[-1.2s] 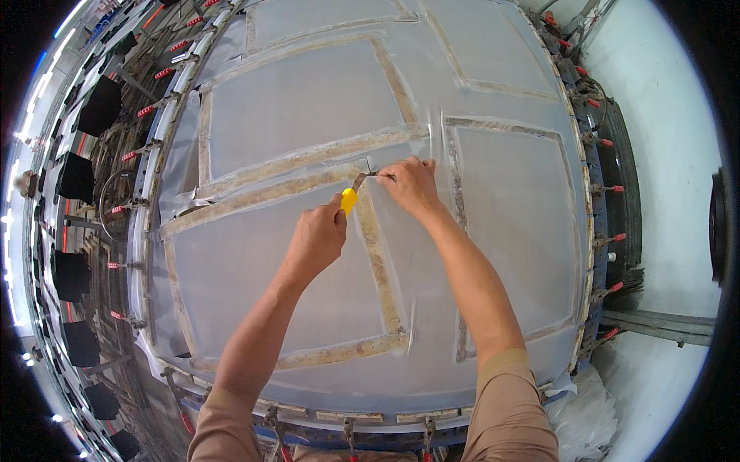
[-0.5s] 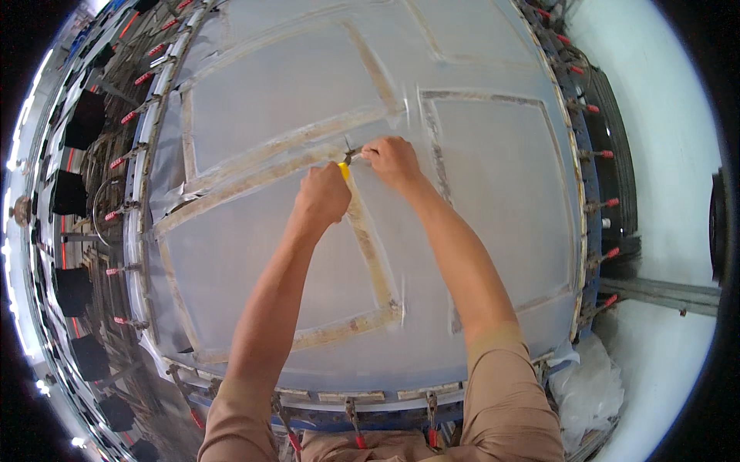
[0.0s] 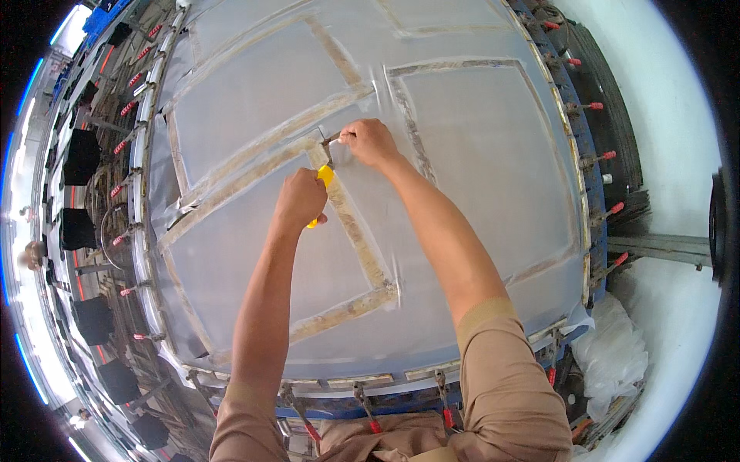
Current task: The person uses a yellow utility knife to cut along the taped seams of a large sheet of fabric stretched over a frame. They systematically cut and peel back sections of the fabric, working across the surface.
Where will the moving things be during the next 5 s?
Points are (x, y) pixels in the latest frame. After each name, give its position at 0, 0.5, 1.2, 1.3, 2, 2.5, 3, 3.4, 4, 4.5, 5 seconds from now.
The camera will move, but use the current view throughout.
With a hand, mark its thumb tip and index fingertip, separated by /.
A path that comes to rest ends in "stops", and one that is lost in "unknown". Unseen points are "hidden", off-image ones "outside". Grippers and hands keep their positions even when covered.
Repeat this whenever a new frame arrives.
yellow utility knife: (324, 179) (324, 267) (365, 291) (367, 280) (360, 301) (440, 315) (373, 335) (361, 331) (384, 305) (387, 302) (363, 308)
left hand: (320, 183)/(322, 194) (320, 281)/(319, 264) (364, 303)/(359, 291) (364, 292)/(361, 282) (357, 318)/(353, 297) (405, 379)/(402, 359) (381, 356)/(366, 326) (357, 342)/(355, 323) (376, 319)/(372, 305) (375, 317)/(372, 310) (354, 314)/(348, 306)
right hand: (341, 138)/(343, 137) (383, 178)/(381, 167) (434, 321)/(432, 313) (435, 325)/(434, 317) (448, 369)/(447, 361) (431, 325)/(430, 322) (379, 352)/(374, 335) (417, 347)/(418, 334) (408, 342)/(410, 322) stops

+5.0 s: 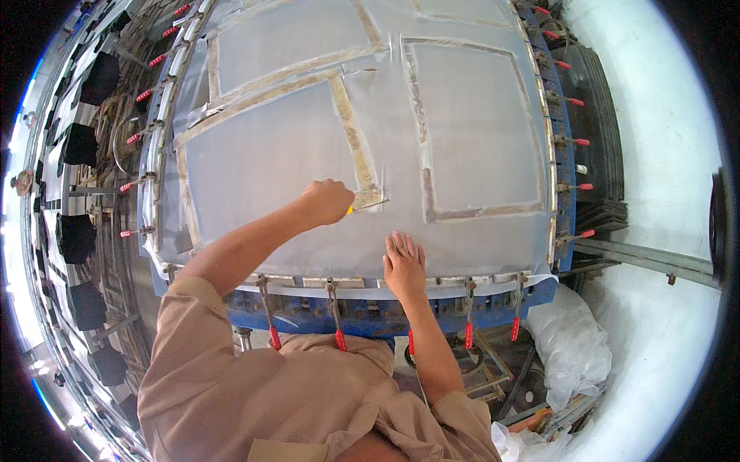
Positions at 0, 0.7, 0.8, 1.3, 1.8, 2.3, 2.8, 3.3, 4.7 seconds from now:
yellow utility knife: (349, 209) (356, 203) (360, 201) (363, 195) (347, 195) (358, 198) (360, 185) (343, 205) (376, 205)
left hand: (341, 212)/(336, 206) (351, 213)/(350, 201) (355, 210)/(353, 199) (356, 204)/(353, 195) (339, 204)/(339, 196) (340, 197)/(357, 194) (348, 183)/(361, 177) (338, 211)/(339, 201) (378, 228)/(365, 207)
right hand: (386, 258)/(389, 238) (410, 206)/(410, 202) (411, 219)/(411, 215) (407, 258)/(407, 254) (403, 231)/(406, 227) (403, 238)/(405, 236) (398, 232)/(401, 229) (387, 192)/(383, 188) (383, 180)/(381, 180)

